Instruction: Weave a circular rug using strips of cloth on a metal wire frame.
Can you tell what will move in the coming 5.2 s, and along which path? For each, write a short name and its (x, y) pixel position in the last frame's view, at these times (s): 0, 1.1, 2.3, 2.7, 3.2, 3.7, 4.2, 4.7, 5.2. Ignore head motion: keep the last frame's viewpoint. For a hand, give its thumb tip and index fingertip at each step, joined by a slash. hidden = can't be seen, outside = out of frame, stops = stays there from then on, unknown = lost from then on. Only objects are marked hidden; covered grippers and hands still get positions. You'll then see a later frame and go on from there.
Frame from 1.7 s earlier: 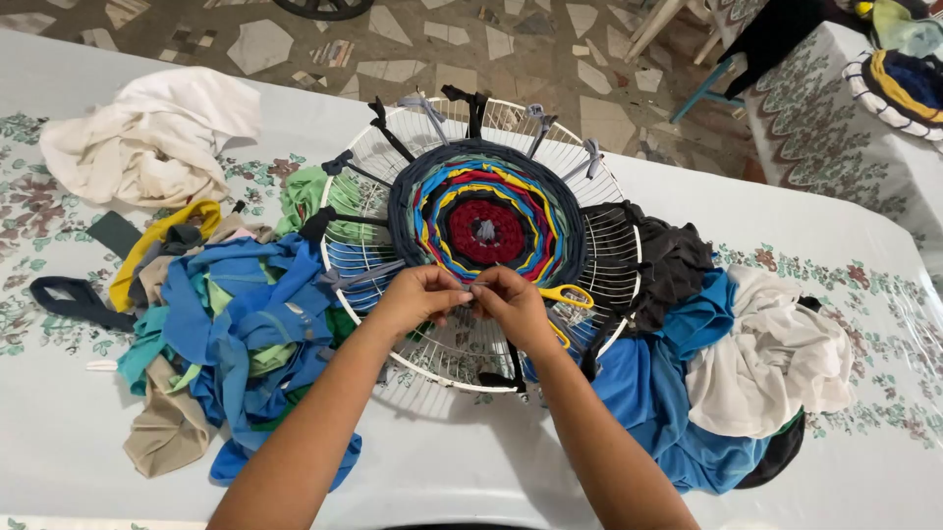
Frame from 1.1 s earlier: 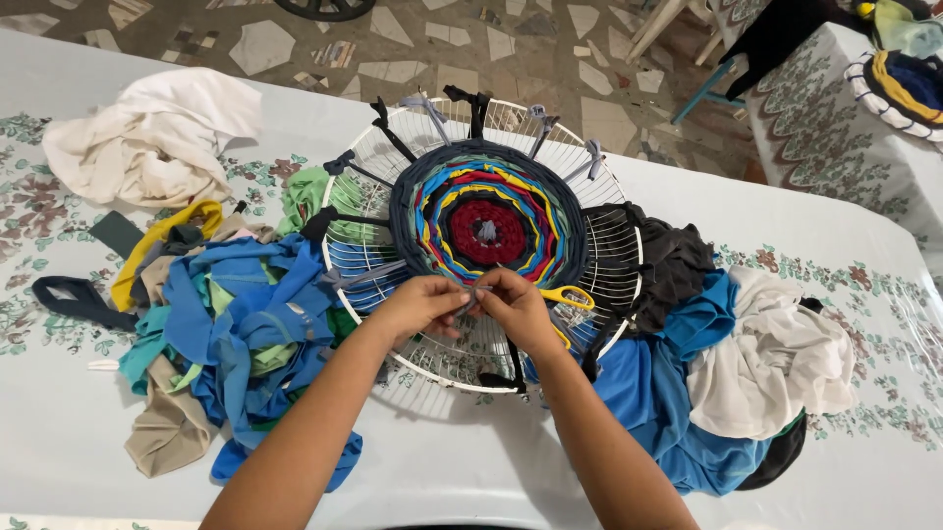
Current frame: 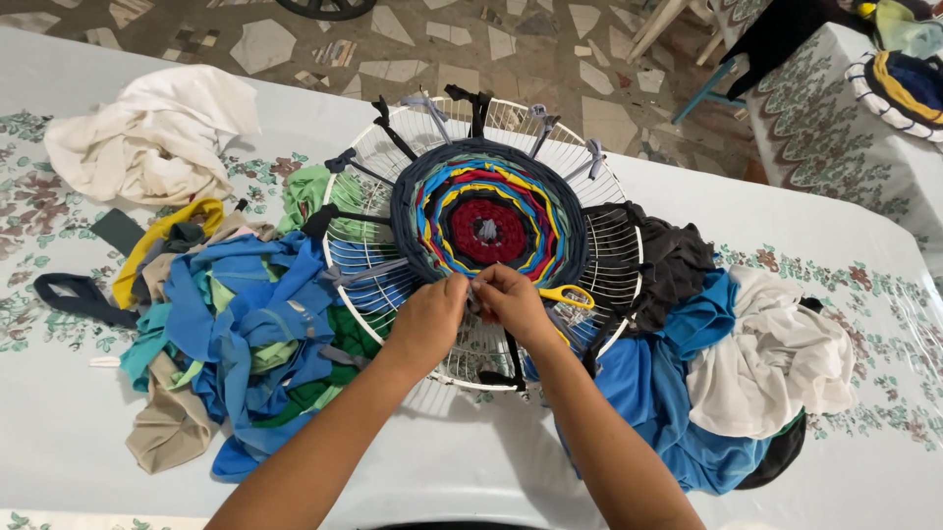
left hand: (463, 297)/(458, 291) (465, 321)/(461, 312) (505, 325)/(506, 292) (506, 319)/(509, 304) (503, 318)/(502, 307) (512, 320)/(504, 307) (494, 300)/(493, 291) (498, 284)/(492, 283) (506, 288)/(491, 298)
right hand: (477, 283)/(474, 286) (484, 308)/(490, 294) (520, 310)/(515, 322) (511, 317)/(508, 314) (513, 323)/(514, 304) (514, 315)/(507, 310) (509, 323)/(509, 313) (503, 348)/(511, 349) (487, 349)/(497, 344)

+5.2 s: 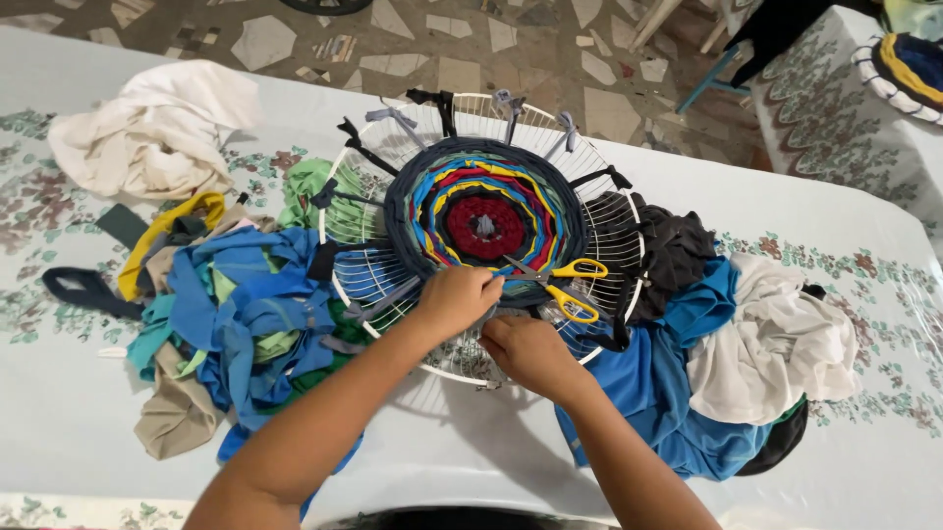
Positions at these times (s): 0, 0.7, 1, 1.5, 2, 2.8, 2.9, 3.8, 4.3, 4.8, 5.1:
round wire frame with woven rug: (483, 233) (481, 237) (489, 236) (493, 235) (489, 233) (485, 236) (485, 237) (489, 264) (493, 258) (494, 256) (503, 237)
left hand: (501, 282)/(486, 293) (480, 316)/(471, 319) (472, 300)/(475, 313) (474, 307)/(472, 325) (478, 326)/(472, 318) (475, 300)/(481, 308) (475, 306)/(472, 305) (497, 373)/(488, 372) (488, 349)/(485, 349) (491, 338)/(495, 334) (486, 306)/(483, 300)
right hand: (481, 343)/(491, 338) (494, 289)/(488, 289) (486, 315)/(484, 301) (482, 318)/(483, 310) (483, 324)/(488, 315) (486, 307)/(495, 306) (491, 304)/(496, 306) (493, 312)/(495, 306) (505, 323)/(512, 317) (536, 263)/(543, 283) (513, 293)/(506, 284)

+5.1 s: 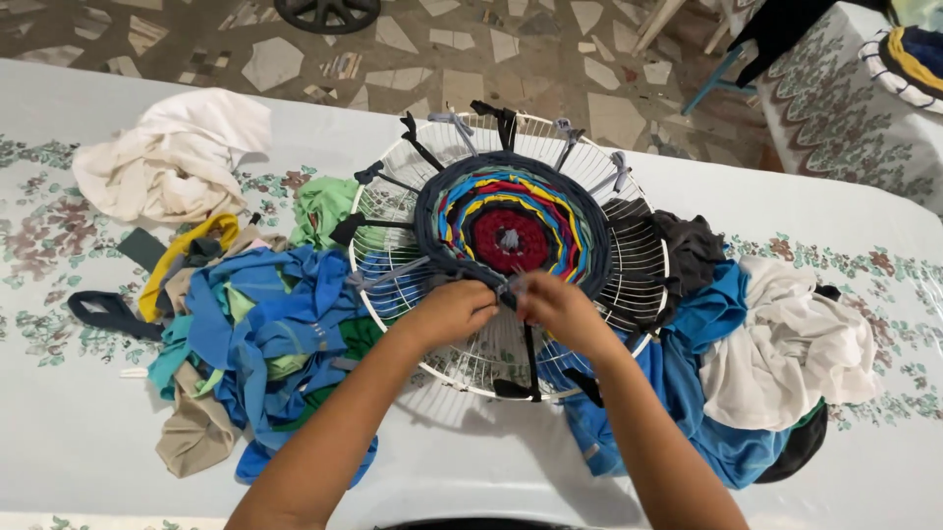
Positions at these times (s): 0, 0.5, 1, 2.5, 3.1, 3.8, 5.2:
short black cloth strip: (517, 389) (536, 378) (537, 382) (523, 385) (517, 386) (514, 389) (468, 376)
left hand: (495, 313)/(492, 307) (523, 397)/(537, 384) (528, 393)/(527, 384) (517, 400)/(517, 394) (508, 400)/(513, 388) (504, 402)/(506, 393) (476, 369)/(482, 358)
right hand: (522, 299)/(514, 291) (536, 379)/(532, 362) (546, 398)/(547, 387) (535, 398)/(534, 385) (527, 402)/(530, 391) (528, 402)/(533, 393) (497, 373)/(498, 362)

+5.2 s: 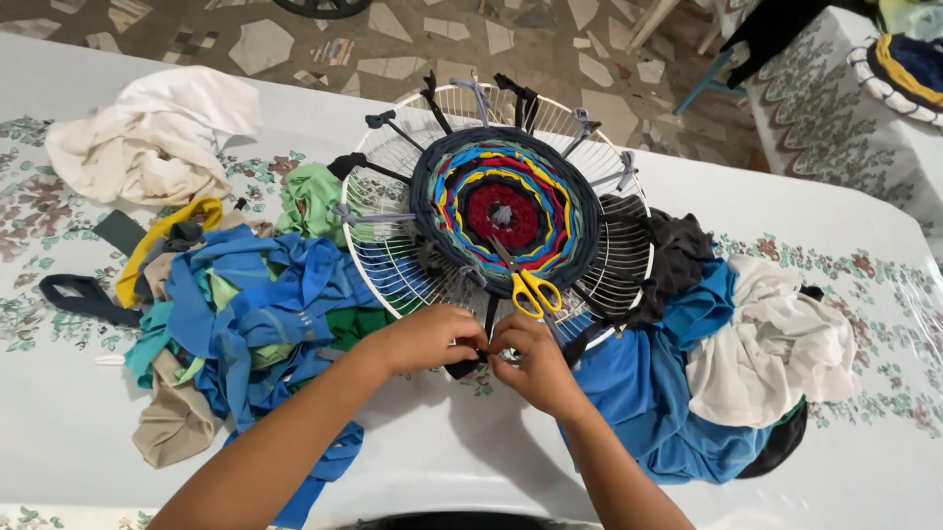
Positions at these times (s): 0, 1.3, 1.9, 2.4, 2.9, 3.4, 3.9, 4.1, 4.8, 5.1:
short black cloth strip: (470, 362) (488, 356) (493, 344) (491, 348) (477, 369) (490, 366) (493, 361) stops
left hand: (472, 359)/(478, 348) (470, 361)/(482, 354) (470, 366)/(484, 354) (468, 367)/(481, 358) (465, 365)/(479, 353) (470, 371)/(481, 355) (483, 375)/(482, 361) (484, 374)/(485, 358) (492, 373)/(488, 361) (492, 369)/(485, 356)

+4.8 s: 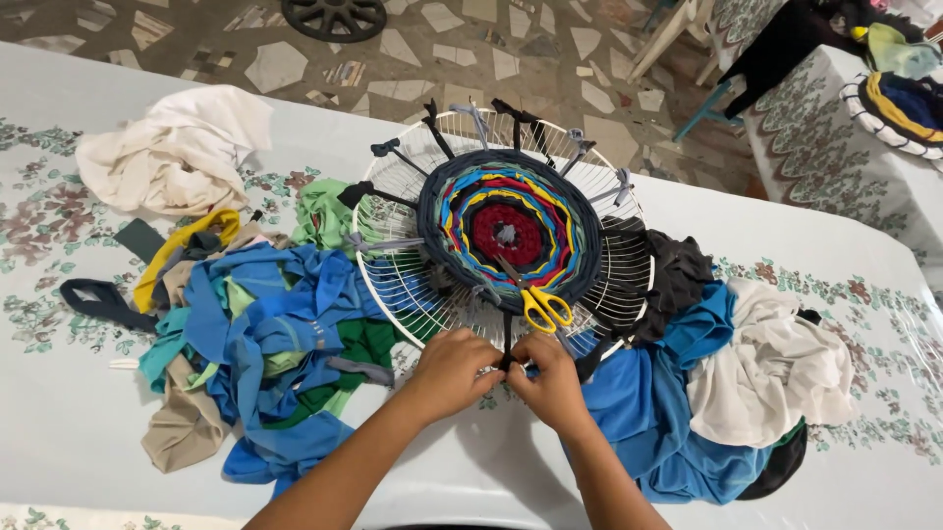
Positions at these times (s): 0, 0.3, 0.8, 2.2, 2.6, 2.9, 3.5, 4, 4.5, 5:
yellow-handled scissors: (532, 296) (532, 296) (532, 296) (532, 296) (535, 280) (558, 280) (525, 367) (538, 344) (538, 346) (556, 328)
short black cloth strip: (504, 364) (505, 361) (506, 364) (508, 391) (495, 344) (454, 341) (464, 321) (481, 306) (485, 324) (445, 341)
left hand: (501, 378)/(496, 366) (501, 374)/(494, 361) (501, 378)/(492, 369) (524, 331)/(495, 339) (503, 303)/(504, 305) (483, 324)/(473, 331) (470, 322)/(470, 336) (483, 306)/(498, 296) (493, 321)/(507, 320) (443, 307)/(435, 313)
right hand: (514, 367)/(519, 360) (513, 368)/(505, 350) (514, 372)/(507, 359) (562, 330)/(557, 332) (539, 309)/(550, 283) (563, 314)/(571, 284) (543, 380)/(509, 381) (568, 357)/(522, 353) (558, 354)/(526, 358) (575, 349)/(532, 347)

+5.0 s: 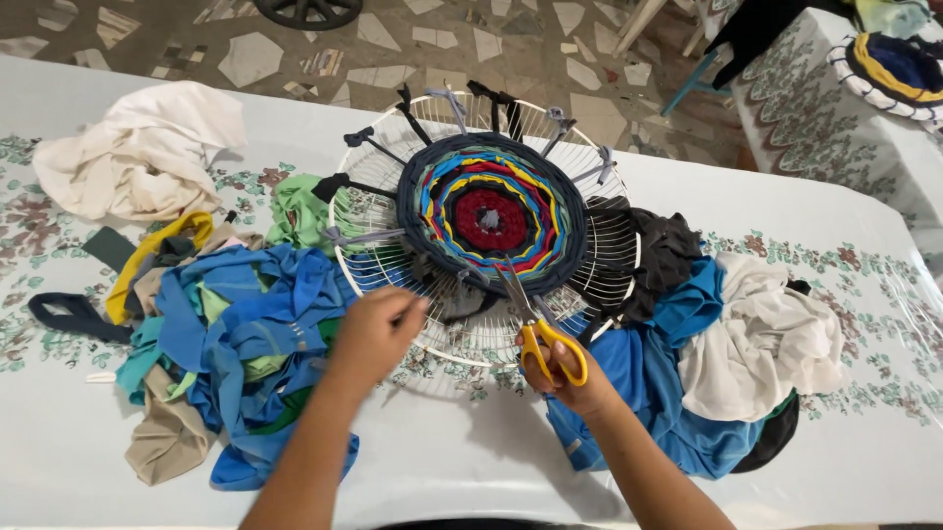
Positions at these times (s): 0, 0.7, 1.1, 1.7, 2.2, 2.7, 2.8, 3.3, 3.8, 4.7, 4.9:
round wire frame with woven rug: (488, 224) (487, 211) (482, 206) stops
yellow-handled scissors: (536, 324) (551, 313) (565, 305) (555, 359) (550, 360) (549, 361) (548, 360) (547, 361) (551, 364) (567, 366) (567, 358)
short black cloth strip: (427, 341) (369, 370) stops
left hand: (424, 307)/(416, 313) (505, 301)/(494, 300) (518, 294)/(519, 289) (524, 306)/(527, 282) (523, 315)/(527, 290) (525, 317)/(529, 290) (525, 317)/(530, 291) (525, 317)/(532, 290) (526, 323)/(537, 297) (534, 327)/(541, 322) (537, 326)/(542, 322)
right hand: (560, 343)/(517, 342) (559, 329)/(532, 322) (574, 321)/(545, 311) (551, 380)/(546, 365) (545, 384)/(545, 367) (545, 380)/(539, 365) (543, 380)/(538, 365) (542, 379)/(539, 369) (554, 377)/(542, 374) (579, 374)/(557, 381) (578, 363)/(556, 377)

